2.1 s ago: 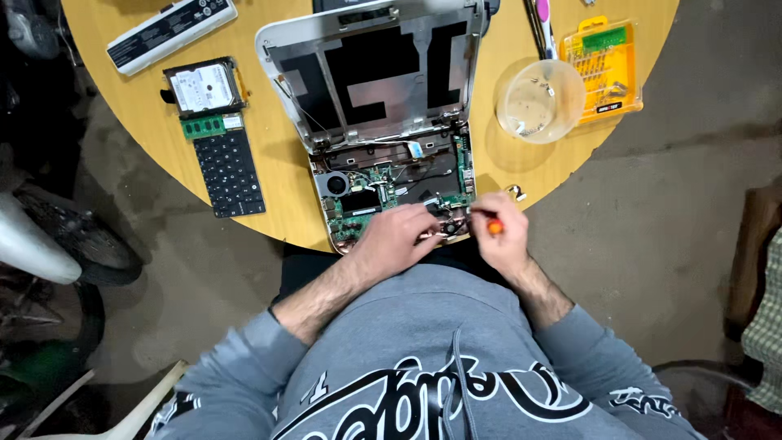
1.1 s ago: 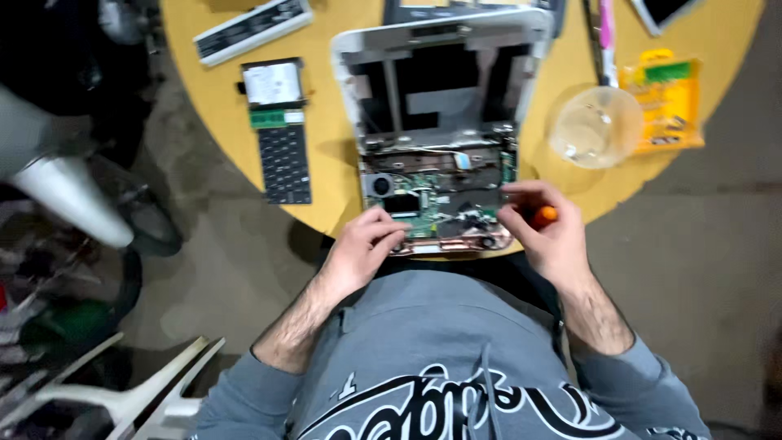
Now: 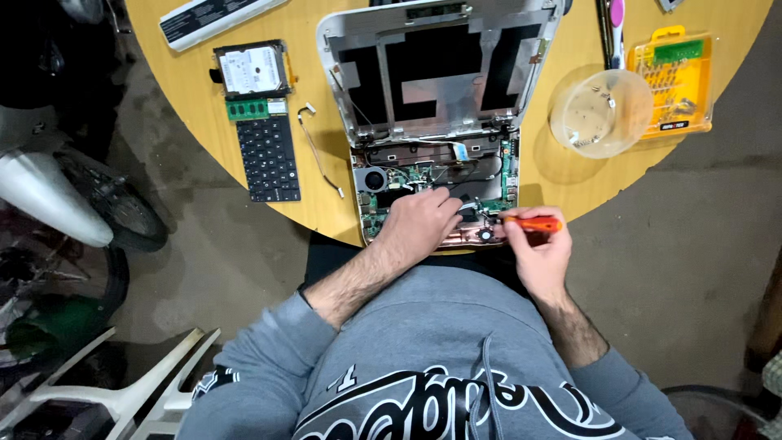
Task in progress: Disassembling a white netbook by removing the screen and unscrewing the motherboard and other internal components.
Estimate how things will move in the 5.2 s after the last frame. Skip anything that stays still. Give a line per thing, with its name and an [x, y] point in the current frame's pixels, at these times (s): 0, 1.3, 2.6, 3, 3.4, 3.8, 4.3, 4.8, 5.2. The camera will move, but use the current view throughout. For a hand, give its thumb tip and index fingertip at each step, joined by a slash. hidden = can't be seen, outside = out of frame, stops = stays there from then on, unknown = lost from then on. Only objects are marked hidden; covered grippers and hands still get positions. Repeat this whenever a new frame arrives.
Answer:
orange-red screwdriver: [533, 224] [513, 233] [457, 247] stops
left hand: [457, 215]/[453, 209] [473, 209]/[465, 209] [431, 218]/[420, 212] [434, 219]/[430, 219] stops
right hand: [510, 220]/[523, 216] [488, 220]/[509, 225] [437, 237]/[449, 237] [434, 234]/[446, 238] [433, 236]/[441, 232] stops

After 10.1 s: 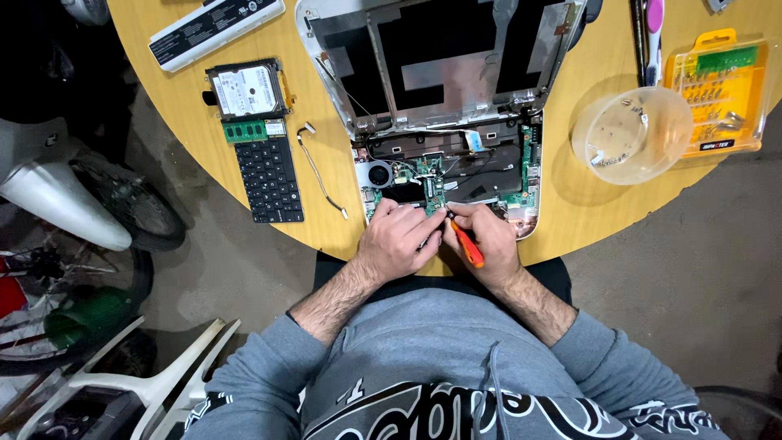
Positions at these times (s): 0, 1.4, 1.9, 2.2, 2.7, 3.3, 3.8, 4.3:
orange-red screwdriver: [464, 241] [473, 241] [468, 270] [473, 264] [420, 266] [542, 239] [588, 232] [547, 218]
short white cable: [474, 202] hidden hidden [428, 240] [365, 203] [295, 161] stops
left hand: [441, 231]/[447, 212] [441, 228]/[438, 226] [441, 233]/[436, 234] [425, 241]/[421, 246] [388, 244]/[383, 244] [338, 193]/[320, 185] [377, 213]/[366, 220] [444, 226]/[441, 220]
right hand: [447, 221]/[458, 224] [458, 205]/[457, 204] [448, 233]/[447, 227] [453, 233]/[456, 230] [403, 240]/[412, 239] [513, 221]/[483, 217] [607, 213]/[580, 207] [530, 212]/[530, 210]

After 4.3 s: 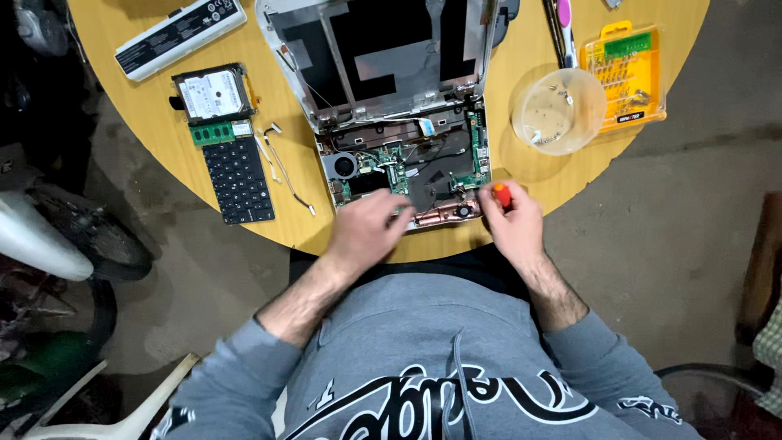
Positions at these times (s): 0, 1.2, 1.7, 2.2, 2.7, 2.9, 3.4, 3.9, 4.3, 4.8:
orange-red screwdriver: [501, 196] [476, 222] [517, 202] [491, 200] [484, 200] [479, 198] [472, 200] [476, 200] [479, 195] [483, 203]
left hand: [410, 210]/[407, 204] [445, 233]/[456, 210] [443, 224]/[451, 210] [440, 222]/[449, 210] [440, 219]/[446, 210] [441, 218]/[446, 210] [447, 223]/[450, 204] [477, 203]/[487, 159] [485, 206]/[489, 160] [479, 202]/[490, 155]
right hand: [487, 192]/[486, 190] [474, 229]/[468, 214] [499, 201]/[513, 179] [475, 198]/[488, 190] [470, 200]/[484, 187] [464, 199]/[481, 194] [472, 201]/[467, 192] [473, 202]/[479, 180] [476, 199]/[482, 179] [471, 200]/[478, 191]

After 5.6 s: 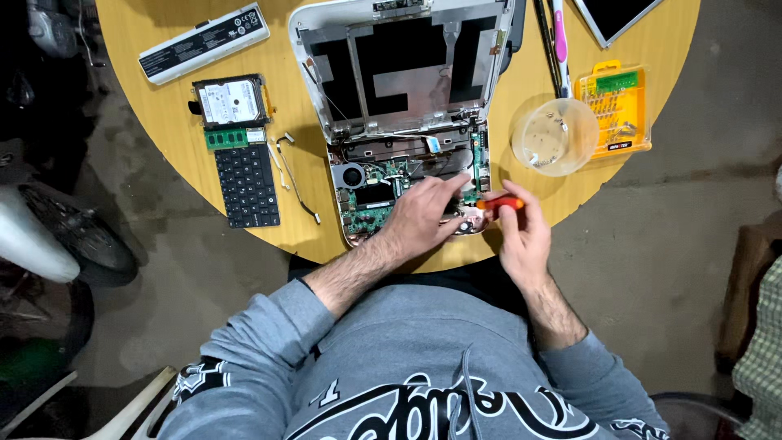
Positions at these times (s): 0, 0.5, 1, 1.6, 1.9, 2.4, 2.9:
orange-red screwdriver: [500, 204] [516, 201] [525, 228] [523, 233] [524, 214] [502, 213] [511, 211]
left hand: [460, 222]/[469, 178] [466, 215]/[473, 180] [524, 172]/[538, 148] [504, 146]/[515, 130] [353, 192]/[353, 189] [339, 229]/[336, 222] [305, 189]/[285, 186]
right hand: [502, 207]/[502, 182] [530, 200]/[527, 182] [544, 222]/[538, 211] [540, 218]/[529, 213] [516, 204]/[515, 197] [481, 219]/[491, 204] [484, 213]/[490, 204]

